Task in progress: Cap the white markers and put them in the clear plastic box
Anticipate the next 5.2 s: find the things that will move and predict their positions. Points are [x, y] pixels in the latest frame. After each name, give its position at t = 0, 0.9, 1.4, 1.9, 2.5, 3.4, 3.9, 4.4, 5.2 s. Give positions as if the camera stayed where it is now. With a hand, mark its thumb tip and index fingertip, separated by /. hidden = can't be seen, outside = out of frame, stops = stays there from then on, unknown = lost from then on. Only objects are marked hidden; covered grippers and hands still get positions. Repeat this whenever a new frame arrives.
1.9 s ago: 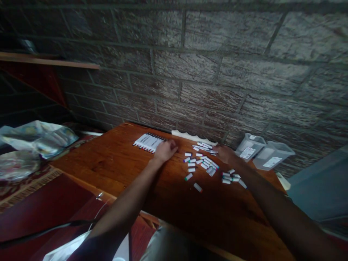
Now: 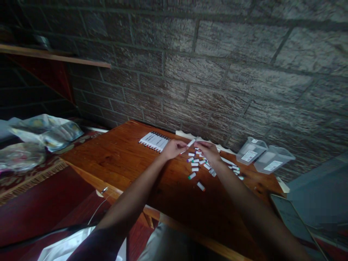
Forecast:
white marker: [189, 145] [176, 145] [176, 146] [175, 145] [173, 144] [173, 147] hidden hidden hidden
white marker: [228, 162] [228, 162] [228, 162] [228, 162] [228, 162] [228, 162] [228, 162] [227, 162] [220, 162]
left hand: [189, 148]/[190, 147] [175, 149]/[171, 146] [175, 148]/[172, 145] [175, 146]/[171, 145] [173, 145]/[168, 143] [173, 142]/[171, 142] [177, 145]/[176, 145] [186, 147]/[185, 148] [209, 157]/[208, 156]
right hand: [195, 143]/[195, 143] [225, 164]/[221, 164] [228, 164]/[225, 164] [229, 164]/[226, 164] [230, 164]/[228, 163] [228, 164]/[227, 163] [226, 164]/[224, 162] [224, 163]/[223, 164] [214, 162]/[208, 164]

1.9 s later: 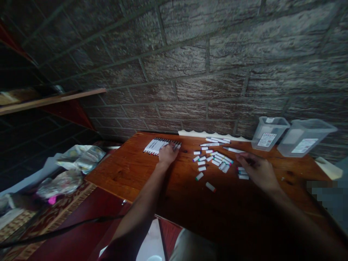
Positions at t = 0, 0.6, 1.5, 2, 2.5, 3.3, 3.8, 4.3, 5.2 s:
white marker: [235, 151] [235, 151] [235, 151] [235, 151] [233, 156] [215, 161] [201, 154] [182, 149] [179, 149]
left hand: [178, 149]/[175, 148] [176, 148]/[172, 147] [174, 145]/[173, 145] [180, 147]/[179, 146] [189, 147]/[188, 148] [210, 155]/[210, 152] [200, 148]/[199, 147] [185, 147]/[184, 148] [178, 149]/[176, 149]
right hand: [238, 157]/[236, 157] [241, 155]/[239, 155] [241, 155]/[241, 154] [238, 155]/[237, 153] [235, 156]/[235, 157] [216, 159]/[212, 161] [227, 159]/[225, 163] [230, 158]/[228, 161] [230, 159]/[228, 162]

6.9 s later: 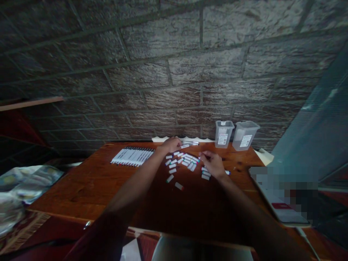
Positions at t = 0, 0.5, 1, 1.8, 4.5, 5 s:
white marker: [184, 146] [154, 160] [151, 160] stops
left hand: [179, 149]/[180, 150] [156, 161]/[154, 163] [153, 157]/[151, 158] [155, 157]/[149, 149] unknown

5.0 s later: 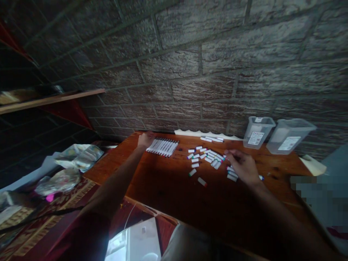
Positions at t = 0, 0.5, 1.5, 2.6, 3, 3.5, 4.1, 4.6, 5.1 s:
white marker: [214, 138] [211, 141] [203, 148] [193, 144] [181, 147] [177, 147] stops
right hand: [227, 152]/[225, 154] [230, 150]/[227, 154] [220, 152]/[217, 156] [215, 159]/[213, 158] [215, 158]/[213, 159] [217, 157]/[216, 159] [219, 155]/[218, 158] [220, 155]/[219, 158] [229, 160]/[236, 151]

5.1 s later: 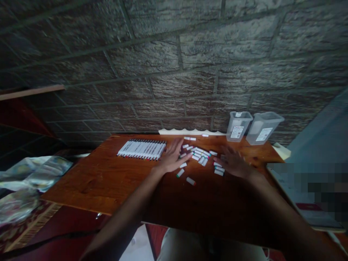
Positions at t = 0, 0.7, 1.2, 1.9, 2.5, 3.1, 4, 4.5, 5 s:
pile of marker caps: [199, 157] [192, 157] [186, 159] [191, 155] [202, 154] [198, 152] [206, 154] [204, 150] [203, 150]
left hand: [188, 155]/[182, 140] [193, 190]/[196, 152] [197, 170]/[189, 144] [195, 163]/[185, 140] [204, 160]/[198, 140] [207, 167]/[193, 142] [202, 170]/[202, 147] [197, 165]/[198, 144] [194, 162]/[195, 151]
right hand: [215, 157]/[220, 147] [215, 162]/[218, 150] [189, 140]/[188, 141] [203, 137]/[202, 138] [205, 137]/[203, 137] [202, 139]/[200, 141] [210, 173]/[208, 148] [213, 162]/[211, 146] [214, 161]/[211, 152]

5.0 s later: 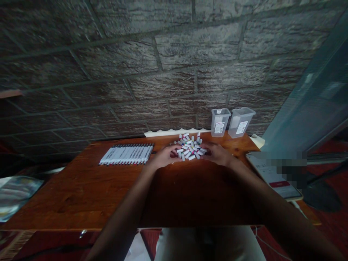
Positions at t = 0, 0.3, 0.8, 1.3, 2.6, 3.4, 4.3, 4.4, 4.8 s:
white marker: [148, 153] [148, 153] [148, 153] [149, 154] [171, 143] [168, 137] stops
left hand: [182, 161]/[182, 149] [177, 160]/[177, 150] [177, 153]/[176, 150] [150, 148]/[148, 150] [171, 142]/[171, 139] [167, 138]/[168, 132] stops
right hand: [201, 157]/[198, 149] [203, 155]/[200, 148] [203, 156]/[203, 151] [204, 157]/[204, 156] [201, 158]/[203, 158] [196, 155]/[193, 153] [194, 163]/[192, 158] [194, 162]/[192, 157] [194, 162]/[192, 154]

